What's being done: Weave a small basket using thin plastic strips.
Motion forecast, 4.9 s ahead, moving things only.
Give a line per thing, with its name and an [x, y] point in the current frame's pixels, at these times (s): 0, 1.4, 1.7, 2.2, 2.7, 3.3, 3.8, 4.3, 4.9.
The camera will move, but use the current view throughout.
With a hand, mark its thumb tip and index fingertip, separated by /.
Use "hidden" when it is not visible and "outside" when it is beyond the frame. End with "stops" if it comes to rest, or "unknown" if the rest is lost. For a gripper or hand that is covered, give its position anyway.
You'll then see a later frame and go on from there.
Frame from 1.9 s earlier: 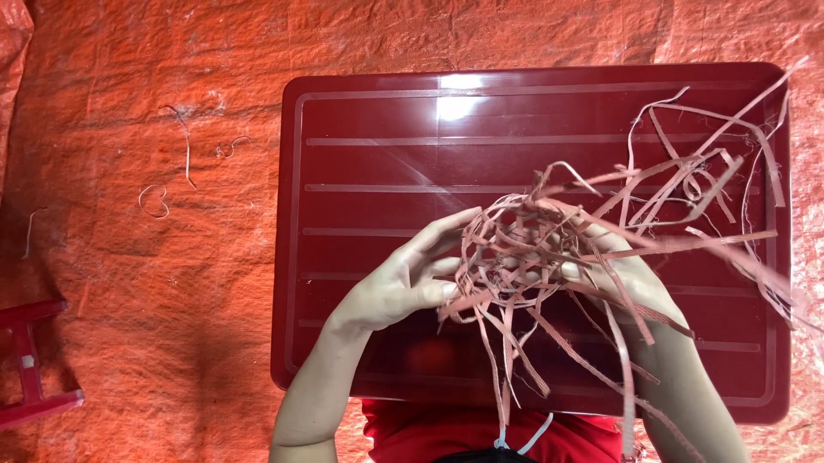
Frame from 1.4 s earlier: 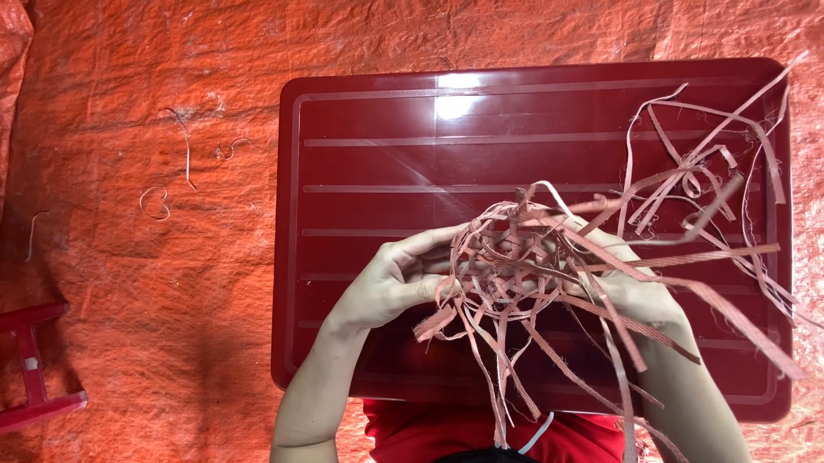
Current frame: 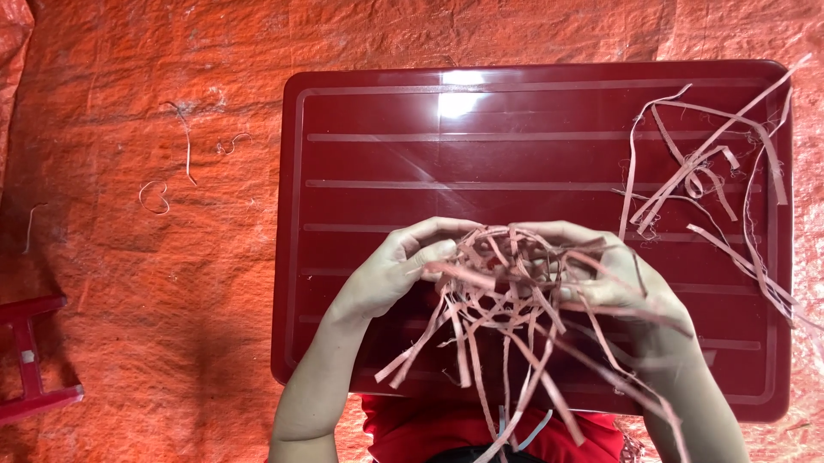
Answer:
small woven basket of pink plastic strips: [502, 275] [501, 256] [503, 256] [499, 255] [505, 278] [514, 257] [514, 257] [507, 268] [505, 280]
left hand: [455, 246]/[478, 227] [455, 268]/[463, 221] [459, 266]/[468, 218] [460, 258]/[474, 213] [459, 267]/[488, 222] [457, 288]/[472, 223] [463, 286]/[477, 221] [456, 286]/[475, 237] [466, 278]/[483, 240]
right hand: [558, 287]/[518, 231] [550, 270]/[540, 208] [549, 267]/[543, 211] [567, 244]/[535, 225] [545, 278]/[515, 231] [560, 302]/[537, 224] [571, 290]/[553, 223] [579, 305]/[543, 218] [538, 265]/[512, 223]

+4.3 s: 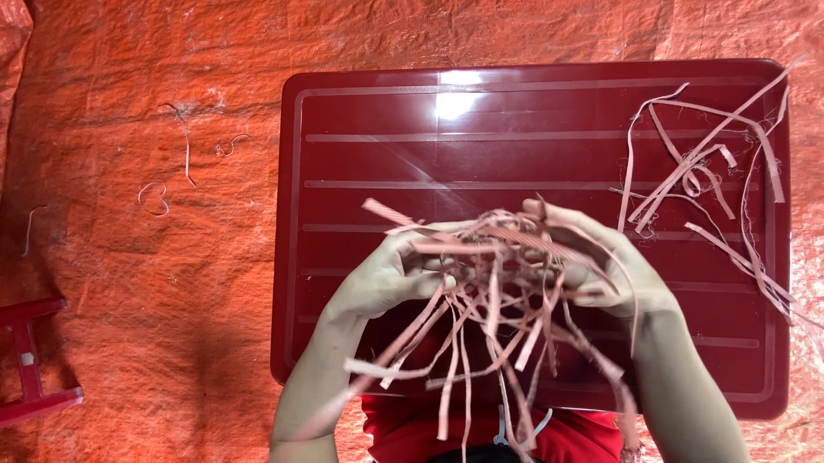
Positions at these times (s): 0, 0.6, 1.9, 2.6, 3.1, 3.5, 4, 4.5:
small woven basket of pink plastic strips: [503, 269] [502, 280] [501, 243] [495, 241] [505, 271] [505, 278] stops
left hand: [453, 286]/[471, 238] [463, 279]/[479, 241] [468, 294]/[464, 200] [450, 271]/[462, 201] [460, 268]/[477, 221] [463, 273]/[480, 231] [460, 271]/[479, 230] [449, 272]/[479, 229]
right hand: [575, 305]/[540, 219] [535, 265]/[508, 224] [543, 244]/[533, 211] [529, 276]/[532, 220] [554, 268]/[528, 224] [561, 282]/[527, 239] [569, 288]/[529, 238] [569, 280]/[543, 238]

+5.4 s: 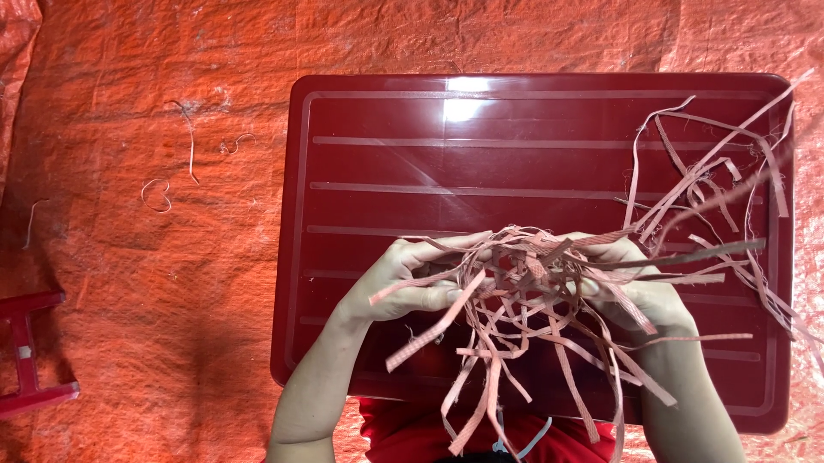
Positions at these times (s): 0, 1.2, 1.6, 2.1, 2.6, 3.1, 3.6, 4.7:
small woven basket of pink plastic strips: [519, 283] [511, 292] [511, 299] [515, 297] [528, 329] [527, 336] [506, 249] [515, 262]
left hand: [459, 296]/[483, 237] [462, 278]/[487, 243] [463, 280]/[483, 250] [460, 278]/[489, 248] [476, 296]/[507, 276] [481, 305]/[508, 286] [463, 246]/[464, 199] [458, 272]/[482, 223]
right hand: [571, 279]/[557, 243] [551, 296]/[532, 254] [551, 300]/[533, 260] [588, 275]/[546, 257] [556, 295]/[532, 287] [536, 291]/[526, 297] [578, 238]/[542, 210] [566, 263]/[540, 236]

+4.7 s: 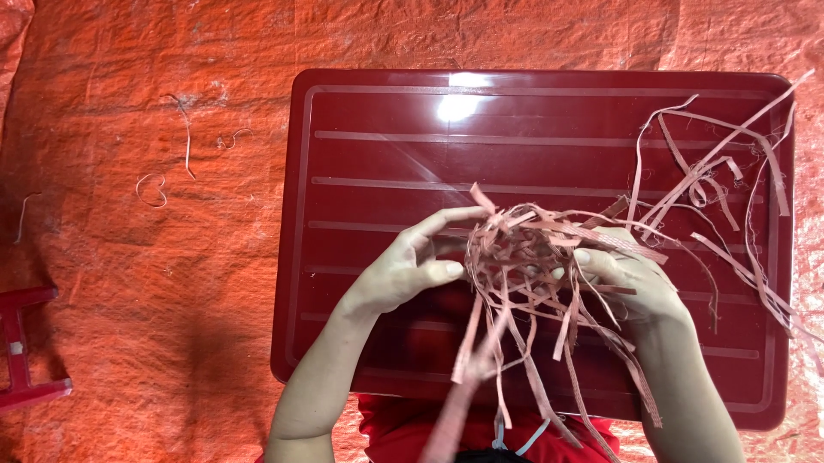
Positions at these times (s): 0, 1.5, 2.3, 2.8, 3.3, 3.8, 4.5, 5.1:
small woven basket of pink plastic strips: [520, 258] [519, 320] [504, 245] [507, 261] [511, 275] [513, 276] [499, 297] [502, 285]
left hand: [465, 267]/[488, 218] [485, 291]/[512, 257] [451, 236]/[459, 188] [444, 241]/[468, 220] [460, 265]/[463, 247] [466, 265]/[470, 234] [471, 269]/[472, 257] [458, 250]/[473, 227]
right hand: [571, 259]/[544, 232] [545, 287]/[520, 285] [563, 267]/[537, 228] [558, 265]/[542, 227] [533, 285]/[527, 254] [552, 275]/[531, 242] [533, 286]/[516, 267] [538, 281]/[518, 262]

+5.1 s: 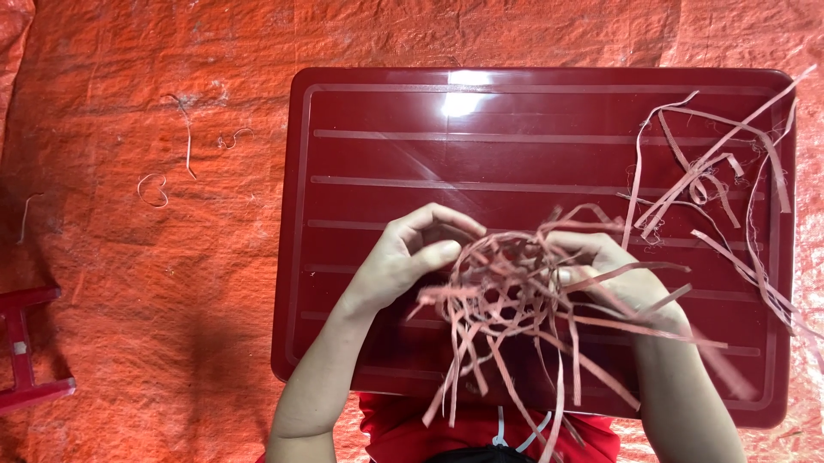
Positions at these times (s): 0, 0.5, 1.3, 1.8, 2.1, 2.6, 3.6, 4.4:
small woven basket of pink plastic strips: [506, 283] [525, 264] [520, 275] [521, 265] [534, 254] [524, 259] [522, 250] [527, 248]
left hand: [462, 248]/[477, 224] [470, 267]/[498, 217] [472, 289]/[490, 235] [469, 268]/[487, 213] [483, 323]/[471, 170] [505, 298]/[458, 238] [497, 272]/[495, 217] [509, 279]/[520, 232]
right hand: [542, 279]/[522, 260] [573, 262]/[541, 235] [569, 279]/[539, 244] [575, 251]/[549, 229] [591, 249]/[561, 242] [573, 225]/[527, 271] [532, 277]/[554, 233] [565, 283]/[581, 231]

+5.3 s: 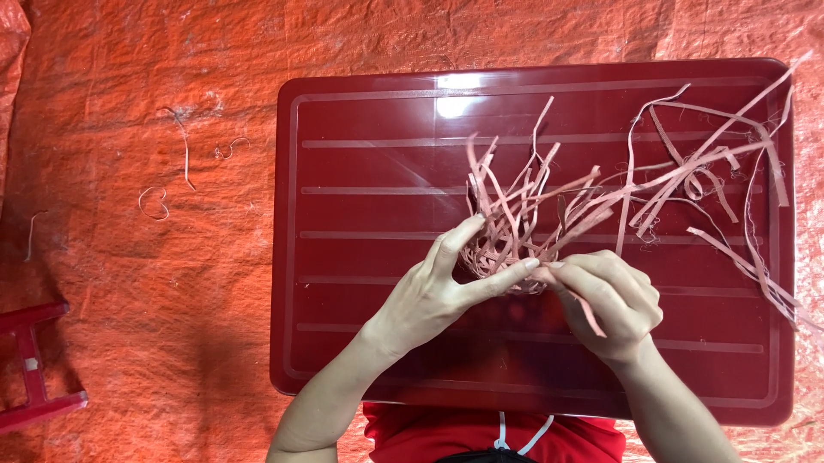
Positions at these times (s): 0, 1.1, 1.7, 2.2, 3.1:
left hand: [496, 279]/[529, 269] [501, 275]/[523, 252] [492, 270]/[516, 266] [489, 269]/[516, 258] [487, 273]/[486, 234]
right hand: [544, 267]/[550, 273] [555, 245]/[566, 233] [523, 282]/[535, 242] [530, 266]/[532, 252] [539, 295]/[561, 258]

